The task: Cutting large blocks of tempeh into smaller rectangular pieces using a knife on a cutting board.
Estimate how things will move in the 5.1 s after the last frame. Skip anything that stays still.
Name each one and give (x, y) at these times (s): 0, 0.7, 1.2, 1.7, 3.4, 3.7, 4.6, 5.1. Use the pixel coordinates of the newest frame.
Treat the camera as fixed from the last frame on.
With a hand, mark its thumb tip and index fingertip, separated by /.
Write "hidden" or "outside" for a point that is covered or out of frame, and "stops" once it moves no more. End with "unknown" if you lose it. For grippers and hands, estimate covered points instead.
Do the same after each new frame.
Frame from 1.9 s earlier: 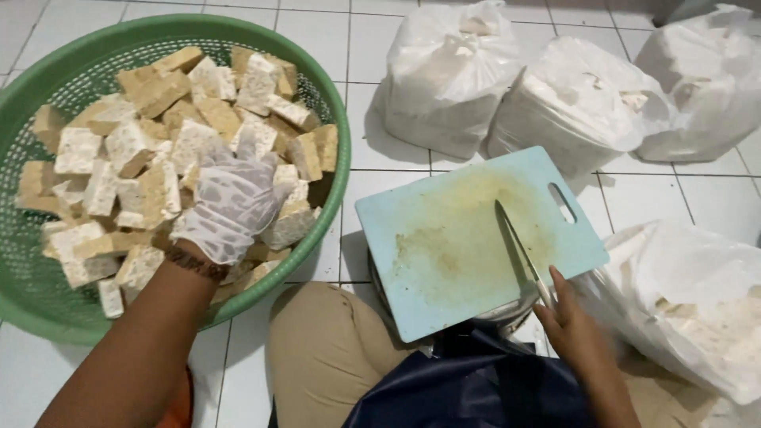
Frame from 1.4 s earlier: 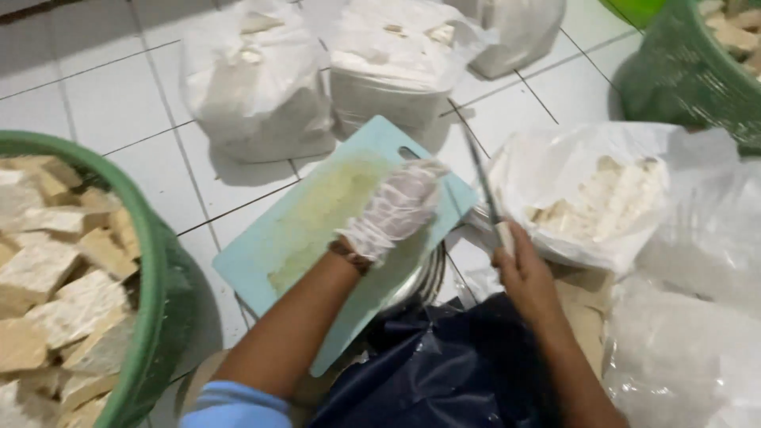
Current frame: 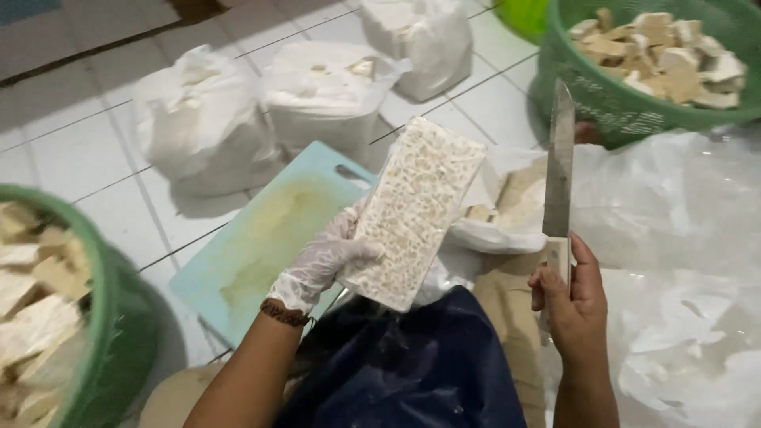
kitchen knife with pale handle: (558, 208) (309, 332) (276, 293) (301, 249) (357, 220) (341, 240) (330, 285) (318, 278)
tempeh block: (414, 214) (259, 265) (262, 263) (265, 266) (265, 277) (247, 287) (259, 285) (270, 273)
clear plastic wrapper: (414, 214) (259, 265) (262, 263) (265, 266) (265, 277) (247, 287) (276, 290) (292, 279)
left hand: (384, 252)/(397, 197) (283, 300)/(243, 257) (305, 278)/(267, 223) (312, 288)/(285, 236) (276, 276)/(270, 260) (345, 273)/(324, 238) (336, 342)/(316, 349) (340, 310)/(317, 287)
right hand: (545, 270)/(563, 232) (409, 336)/(400, 299) (389, 297)/(373, 271) (369, 286)/(354, 259) (399, 250)/(405, 228) (413, 254)/(415, 226) (387, 287)/(392, 259) (353, 282)/(365, 250)

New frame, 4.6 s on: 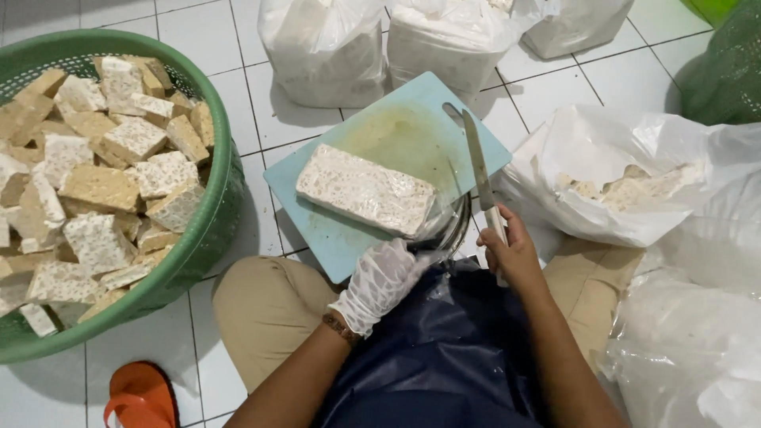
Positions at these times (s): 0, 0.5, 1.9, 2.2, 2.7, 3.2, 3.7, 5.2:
kitchen knife with pale handle: (485, 190) (469, 182) (429, 168) (420, 187) stops
tempeh block: (366, 190) (372, 185) (378, 183) (376, 181) (375, 186) (372, 186) (386, 181) (364, 203)
clear plastic wrapper: (380, 200) (390, 197) (387, 202) (381, 197) (379, 201) (381, 204) (398, 204) (372, 215)
left hand: (426, 264)/(401, 265) (431, 238)/(415, 210) (385, 232)/(387, 227) (377, 248)/(384, 239) (387, 260)/(392, 260) (386, 225)/(359, 193) (388, 204)/(369, 197) (339, 226)/(340, 189)
right hand: (482, 230)/(493, 205) (447, 216)/(465, 190) (448, 206)/(451, 184) (409, 247)/(408, 225) (399, 230)/(407, 228) (426, 196)/(420, 195) (426, 183)/(429, 188) (377, 219)/(380, 187)

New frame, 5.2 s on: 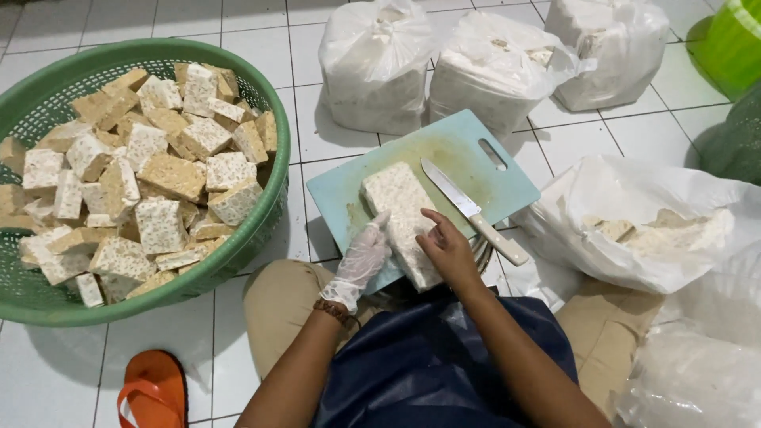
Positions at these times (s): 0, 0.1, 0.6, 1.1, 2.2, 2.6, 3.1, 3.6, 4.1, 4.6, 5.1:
kitchen knife with pale handle: (472, 212) (472, 212) (472, 212) (472, 212) (472, 212) (472, 212) (472, 212) (472, 212) (526, 182) (455, 182) (438, 170)
tempeh block: (407, 222) (406, 226) (408, 232) (435, 246) (460, 253) (469, 237) (376, 227) (390, 181) (402, 188) (410, 192) (410, 190)
clear plastic wrapper: (413, 234) (410, 237) (417, 246) (449, 261) (510, 276) (582, 271) hidden hidden hidden hidden hidden
left hand: (381, 240)/(385, 207) (384, 236)/(382, 205) (398, 212)/(377, 200) (433, 230)/(406, 206) (426, 236)/(404, 210) (416, 221)/(399, 209) (326, 214)/(314, 201) (343, 186)/(347, 184) (359, 190)/(337, 194) (384, 224)/(350, 186) (384, 225)/(352, 188)
right hand: (417, 238)/(424, 209) (418, 236)/(419, 213) (431, 253)/(427, 247) (486, 256)/(474, 257) (579, 265)/(585, 265) (606, 307)/(644, 252) outside outside (541, 242)/(543, 219) (478, 253)/(478, 221) (460, 249)/(459, 216)

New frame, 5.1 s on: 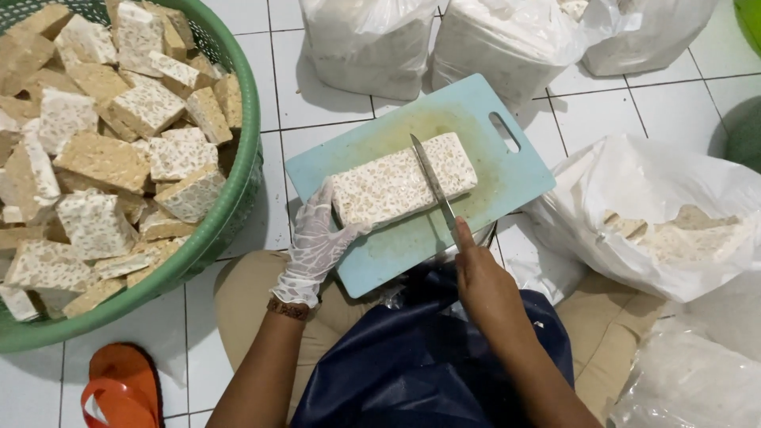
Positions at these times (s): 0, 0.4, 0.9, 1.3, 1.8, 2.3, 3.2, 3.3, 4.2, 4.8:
kitchen knife with pale handle: (442, 200) (418, 166) (343, 224) (311, 213) (337, 198) (363, 240) (287, 174) (299, 178) (295, 249) (298, 235)
tempeh block: (402, 182) (403, 179) (378, 188) (381, 186) (358, 194) (363, 182) (362, 185) (363, 184) (351, 205) (352, 204)
square tempeh chunk: hidden hidden hidden hidden (403, 176) (426, 176) (438, 171) stops
left hand: (370, 225)/(332, 177) (370, 226)/(334, 176) (370, 233)/(335, 186) (369, 229)/(336, 188) (388, 227)/(335, 185) (363, 218)/(332, 168) (357, 224)/(325, 179) (359, 223)/(326, 178) (350, 205)/(334, 195) (348, 200)/(339, 200)
right hand: (458, 261)/(459, 219) (447, 252)/(447, 209) (427, 270)/(425, 224) (406, 269)/(406, 224) (398, 262)/(398, 218) (446, 271)/(445, 225) (400, 265)/(396, 223) (394, 260)/(390, 221) (401, 277)/(398, 233) (393, 288)/(388, 240)

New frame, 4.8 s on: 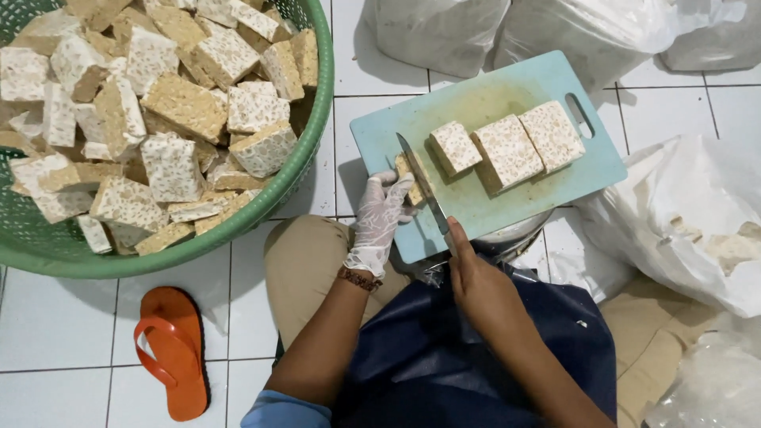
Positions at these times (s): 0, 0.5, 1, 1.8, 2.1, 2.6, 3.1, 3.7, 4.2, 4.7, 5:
kitchen knife with pale handle: (430, 199) (435, 230) (533, 228) (519, 207) (478, 216) (467, 201) (457, 201) (453, 227) (549, 209) (623, 224) (569, 216)
tempeh block: (410, 180) (419, 167) outside hidden hidden hidden hidden hidden hidden hidden hidden
square tempeh chunk: (507, 153) (507, 153) (507, 153) (507, 153) (507, 153) (507, 153) (507, 153) (507, 153) (507, 153) (502, 150) (465, 140)
small tempeh piece: (455, 147) (455, 147) (455, 147) (440, 171) (444, 177) (447, 179) (437, 178) (443, 160) (11, 28) (52, 63) (52, 63)
left hand: (410, 175)/(396, 175) (449, 178)/(408, 146) (45, 26)/outside (456, 195)/(442, 132) (462, 202)/(442, 117) (449, 162)/(426, 155) (433, 175)/(417, 164) (466, 180)/(431, 143) (49, 41)/outside (531, 181)/(556, 124) (469, 201)/(466, 144)
right hand: (452, 267)/(451, 219) (468, 296)/(449, 241) (560, 292)/(558, 237) (537, 272)/(538, 229) (495, 269)/(493, 229) (487, 265)/(486, 220) (476, 266)/(476, 220) (478, 291)/(463, 236) (568, 276)/(572, 230) (627, 286)/(634, 249) (580, 272)/(584, 240)

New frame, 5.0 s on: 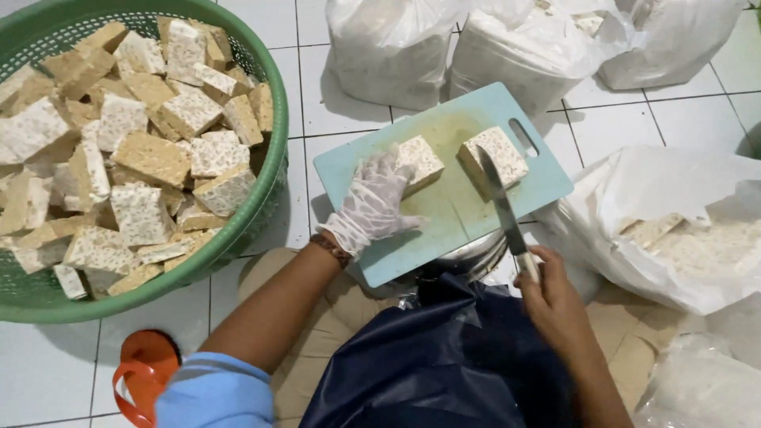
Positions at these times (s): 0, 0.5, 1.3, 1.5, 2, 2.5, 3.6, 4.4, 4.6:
kitchen knife with pale handle: (511, 226) (428, 195) (434, 196) (410, 207) (407, 230) (489, 232) (468, 193) (482, 197) (488, 198)
square tempeh chunk: (414, 165) (416, 180) (401, 193) (398, 199) (407, 198) (178, 64) (165, 25) stops
small tempeh piece: hidden hidden (443, 163) (443, 163) (443, 163) (443, 163) (453, 177) (463, 175) (465, 175)
left hand: (420, 220)/(414, 168) (412, 215)/(384, 163) (414, 221)/(383, 167) (409, 227)/(373, 175) (404, 219)/(417, 177) (201, 97)/(97, 92) (458, 211)/(430, 141) (462, 214)/(448, 141) (465, 206)/(450, 140)
right hand: (526, 277)/(528, 247) (445, 245)/(443, 207) (448, 250)/(447, 206) (430, 263)/(427, 217) (422, 276)/(413, 232) (507, 283)/(504, 231) (481, 246)/(481, 205) (495, 249)/(496, 208) (498, 245)/(500, 207)

